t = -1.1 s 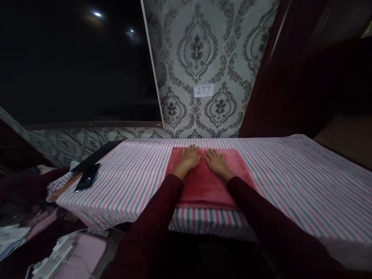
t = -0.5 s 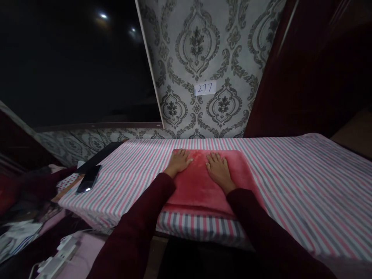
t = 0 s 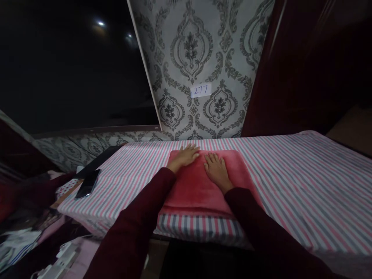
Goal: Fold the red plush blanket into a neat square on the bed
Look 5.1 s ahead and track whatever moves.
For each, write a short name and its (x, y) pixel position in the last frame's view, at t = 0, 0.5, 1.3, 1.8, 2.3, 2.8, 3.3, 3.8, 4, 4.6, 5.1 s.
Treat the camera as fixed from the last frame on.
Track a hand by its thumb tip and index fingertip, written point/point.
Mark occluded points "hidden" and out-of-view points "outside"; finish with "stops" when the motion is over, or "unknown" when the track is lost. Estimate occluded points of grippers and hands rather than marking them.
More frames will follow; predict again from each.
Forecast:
left hand: (195, 156)/(196, 149) (183, 157)/(180, 151) (190, 178)/(184, 166) (190, 178)/(184, 166) (193, 177)/(191, 164) (188, 190)/(185, 176) (180, 191)/(178, 177) (207, 203)/(202, 185) (190, 201)/(187, 187) (208, 162)/(207, 153) (189, 157)/(184, 151)
right hand: (206, 164)/(205, 156) (206, 163)/(205, 157) (190, 165)/(187, 157) (230, 160)/(231, 154) (215, 174)/(213, 163) (222, 188)/(223, 174) (231, 188)/(228, 177) (223, 198)/(217, 184) (222, 197)/(217, 184) (214, 164)/(214, 157) (215, 164)/(215, 157)

